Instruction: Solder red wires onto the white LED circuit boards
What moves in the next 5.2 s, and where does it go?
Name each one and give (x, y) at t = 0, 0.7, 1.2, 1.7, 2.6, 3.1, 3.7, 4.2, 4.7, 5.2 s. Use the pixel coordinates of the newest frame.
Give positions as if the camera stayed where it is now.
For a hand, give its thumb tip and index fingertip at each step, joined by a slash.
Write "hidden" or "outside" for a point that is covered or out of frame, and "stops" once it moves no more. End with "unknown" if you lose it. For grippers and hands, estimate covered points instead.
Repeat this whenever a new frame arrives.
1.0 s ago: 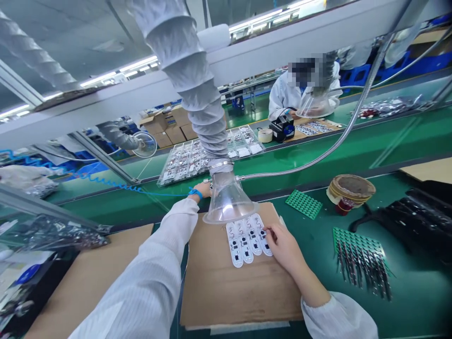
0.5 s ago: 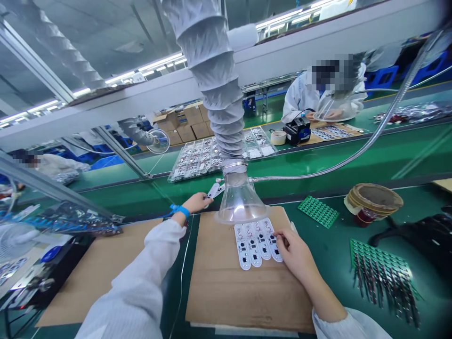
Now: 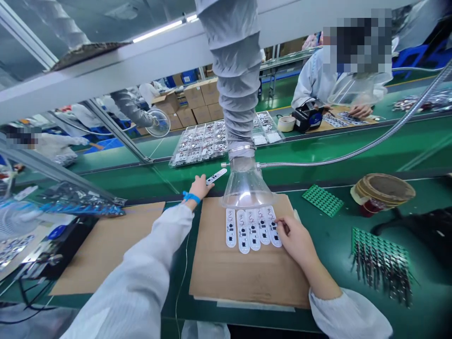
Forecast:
white oval LED circuit board: (216, 176) (221, 232) (224, 236) stops
thin silver solder wire: hidden hidden hidden hidden (270, 270) (230, 245) (230, 242) (234, 244) stops
black soldering iron: hidden hidden hidden hidden outside outside (382, 262) (330, 267) (323, 266) (324, 263)
left hand: (213, 186)/(208, 182) (222, 236)/(215, 239) (231, 254)/(231, 233) (259, 291)/(254, 254) (241, 265)/(236, 277) (228, 247)/(224, 249) (225, 244)/(221, 246) (226, 245)/(224, 247) stops
right hand: (278, 223)/(274, 224) (254, 252)/(250, 237) (261, 258)/(256, 248) (251, 281)/(247, 271) (309, 269)/(309, 280) unknown

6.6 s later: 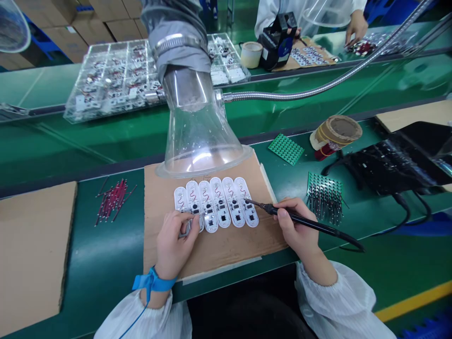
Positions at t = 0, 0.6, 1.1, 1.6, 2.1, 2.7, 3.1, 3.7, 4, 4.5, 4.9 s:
thin silver solder wire: (205, 213) (191, 195) (190, 196) (193, 198) (192, 199) (192, 200) (192, 200) (185, 196) stops
black soldering iron: (295, 218) (300, 222) (282, 217) (277, 217) (278, 217) (279, 216) (273, 216) (274, 220) (266, 217) (260, 216) (265, 216)
left hand: (196, 217)/(195, 223) (182, 196)/(179, 199) (183, 197)/(180, 200) (186, 198)/(185, 202) (186, 199)/(184, 203) (185, 200)/(184, 205) (185, 200)/(183, 205) (178, 197)/(175, 202) (176, 196)/(173, 202) (181, 198)/(179, 203) (179, 198)/(178, 203)
right hand: (277, 208)/(275, 209) (287, 209)/(281, 211) (274, 206)/(270, 210) (269, 207)/(267, 209) (270, 206)/(267, 209) (274, 206)/(270, 210) (266, 207)/(264, 209) (270, 208)/(267, 210) (263, 205)/(260, 208) (253, 207)/(252, 207) (260, 206)/(258, 207)

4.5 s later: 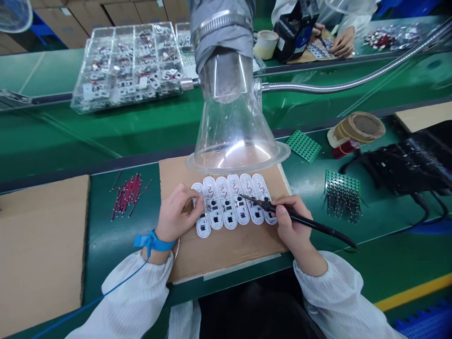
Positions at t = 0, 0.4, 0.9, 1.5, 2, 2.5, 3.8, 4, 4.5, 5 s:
thin silver solder wire: (208, 195) (207, 194) (207, 195) (197, 198) (204, 199) (203, 201) (197, 199) (190, 197) (193, 197) (194, 197)
black soldering iron: (292, 216) (298, 215) (288, 216) (291, 218) (284, 219) (279, 223) (273, 224) (276, 222) (263, 221) (261, 222)
left hand: (201, 195)/(200, 200) (199, 195)/(199, 200) (200, 195)/(200, 200) (187, 198)/(186, 204) (194, 201)/(193, 205) (196, 202)/(195, 207) (187, 199)/(187, 204) (179, 197)/(177, 202) (185, 197)/(183, 202) (187, 198)/(186, 203)
right hand: (274, 205)/(272, 205) (282, 205)/(278, 206) (271, 207)/(268, 205) (274, 207)/(272, 206) (267, 208)/(264, 210) (261, 211)/(260, 211) (255, 214)/(255, 213) (259, 212)/(256, 211) (245, 211)/(244, 209) (243, 212)/(242, 210)

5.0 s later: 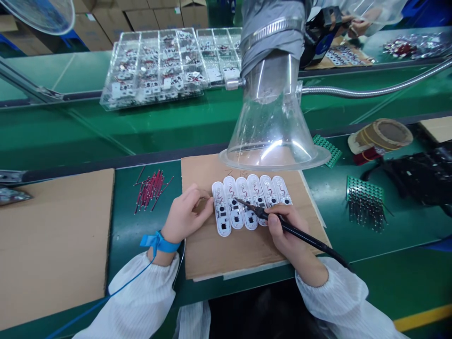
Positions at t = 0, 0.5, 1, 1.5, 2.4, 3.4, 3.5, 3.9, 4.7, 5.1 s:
thin silver solder wire: (217, 197) (215, 196) (216, 198) (201, 191) (205, 202) (203, 204) (203, 203) (204, 204) (229, 223) (228, 224)
black soldering iron: (286, 225) (283, 224) (281, 226) (286, 232) (272, 231) (269, 231) (268, 230) (267, 232) (308, 269) (299, 268)
left hand: (210, 197)/(209, 202) (205, 196)/(203, 201) (209, 197)/(209, 202) (188, 190)/(184, 195) (196, 203)/(193, 205) (195, 205)/(192, 207) (195, 204)/(192, 207) (195, 205)/(193, 208) (222, 223)/(223, 228) (221, 222)/(222, 226)
right hand: (266, 214)/(265, 213) (263, 219)/(262, 212) (261, 218)/(260, 214) (267, 224)/(263, 214) (253, 220)/(251, 217) (251, 222)/(249, 217) (250, 222)/(248, 217) (247, 222)/(245, 218) (285, 255)/(286, 249) (278, 252)/(277, 250)

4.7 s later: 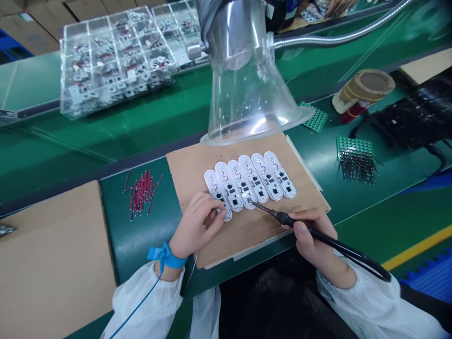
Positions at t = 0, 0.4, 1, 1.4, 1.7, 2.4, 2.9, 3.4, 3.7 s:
thin silver solder wire: (229, 207) (228, 209) (228, 209) (228, 210) (227, 210) (215, 215) (219, 219) stops
black soldering iron: (312, 233) (304, 233) (301, 234) (301, 234) (298, 233) (298, 237) (292, 237) (287, 238) (288, 238)
left hand: (222, 209)/(224, 213) (221, 208)/(223, 212) (223, 209)/(224, 213) (222, 209)/(223, 214) (222, 210)/(224, 215) (210, 213)/(211, 218) (214, 220)/(214, 225) stops
right hand: (289, 225)/(289, 219) (281, 224)/(280, 222) (281, 225)/(278, 222) (280, 227)/(277, 222) (277, 227)/(275, 223) (280, 230)/(276, 224) (274, 228)/(270, 229) (269, 229)/(268, 229) (269, 230)/(267, 229)

